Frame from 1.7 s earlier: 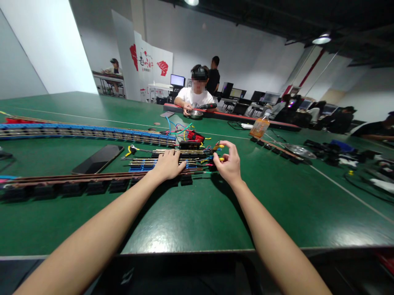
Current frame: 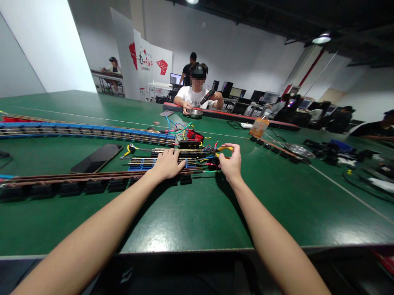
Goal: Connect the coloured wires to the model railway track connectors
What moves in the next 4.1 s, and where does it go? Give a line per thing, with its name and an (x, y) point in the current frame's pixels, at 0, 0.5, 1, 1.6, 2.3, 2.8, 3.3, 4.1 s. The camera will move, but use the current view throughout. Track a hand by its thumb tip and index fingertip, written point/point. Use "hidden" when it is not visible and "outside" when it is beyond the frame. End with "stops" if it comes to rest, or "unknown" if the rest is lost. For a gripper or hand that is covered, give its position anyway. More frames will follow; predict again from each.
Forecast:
yellow-handled pliers: (221, 152) (225, 153) (222, 151) (229, 151) (230, 148) (227, 147) (218, 151) (206, 159)
right hand: (221, 155)/(226, 146) (226, 154)/(231, 147) (225, 152)/(225, 143) (236, 149)/(241, 145) (238, 144)/(242, 139) (232, 144)/(237, 139) (216, 153)/(215, 145) (208, 161)/(202, 155)

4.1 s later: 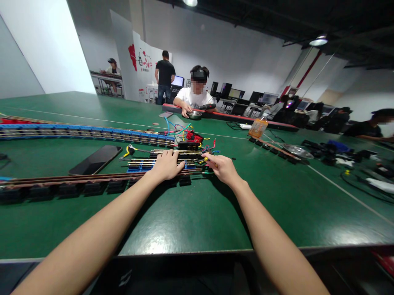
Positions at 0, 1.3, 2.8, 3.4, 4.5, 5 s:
yellow-handled pliers: (206, 160) (224, 152) (210, 159) (211, 163) (212, 162) (217, 159)
right hand: (207, 161)/(201, 156) (233, 142)/(231, 145) (215, 164)/(215, 150) (215, 167)/(215, 154) (219, 165)/(215, 155) (227, 163)/(226, 148)

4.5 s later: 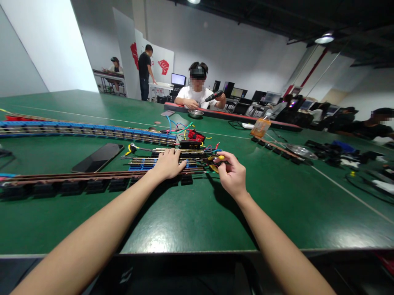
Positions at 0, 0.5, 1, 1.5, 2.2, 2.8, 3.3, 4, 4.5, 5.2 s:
yellow-handled pliers: (214, 162) (219, 159) (221, 161) (217, 158) (217, 158) (216, 157) (214, 157) (218, 161) (219, 159) (229, 159)
right hand: (221, 165)/(217, 154) (229, 163)/(228, 148) (233, 163)/(230, 148) (224, 155)/(226, 147) (219, 165)/(226, 149) (221, 156)/(224, 146) (224, 155)/(222, 140) (221, 165)/(214, 151) (223, 157)/(228, 148) (237, 159)/(241, 145)

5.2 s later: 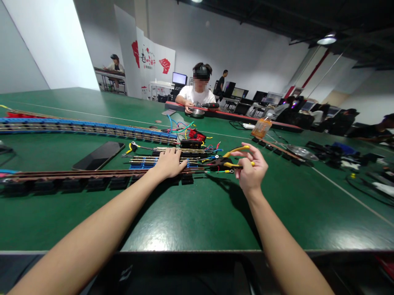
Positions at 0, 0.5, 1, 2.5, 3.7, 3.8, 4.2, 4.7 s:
yellow-handled pliers: (230, 159) (233, 161) (229, 161) (226, 162) (228, 162) (226, 162) (241, 157) (230, 152)
right hand: (239, 159)/(242, 145) (244, 157)/(243, 146) (239, 159)/(235, 146) (233, 162)/(232, 148) (224, 158)/(228, 149) (223, 160)/(225, 150) (250, 153)/(250, 143) (231, 152)/(238, 143)

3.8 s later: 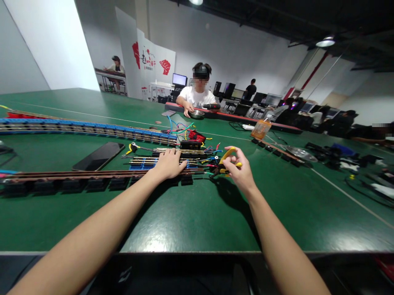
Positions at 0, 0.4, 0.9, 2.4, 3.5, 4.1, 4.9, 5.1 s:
yellow-handled pliers: (226, 162) (241, 158) (230, 153) (211, 162) (216, 161) (227, 156) (231, 152) (226, 153)
right hand: (223, 161)/(225, 150) (249, 154)/(250, 144) (231, 152)/(238, 143) (218, 165)/(208, 158) (214, 164)/(211, 156) (226, 155)/(232, 152) (233, 153)/(239, 147) (228, 155)/(231, 146)

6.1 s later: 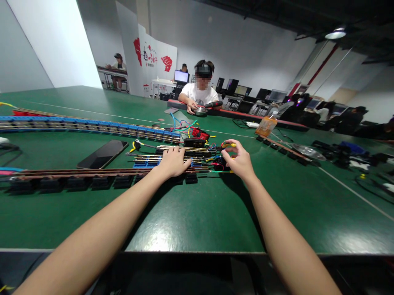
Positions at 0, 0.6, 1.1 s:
yellow-handled pliers: (228, 148) (216, 158) (217, 157)
right hand: (223, 151)/(225, 143) (214, 159)/(213, 154) (217, 157)/(214, 151)

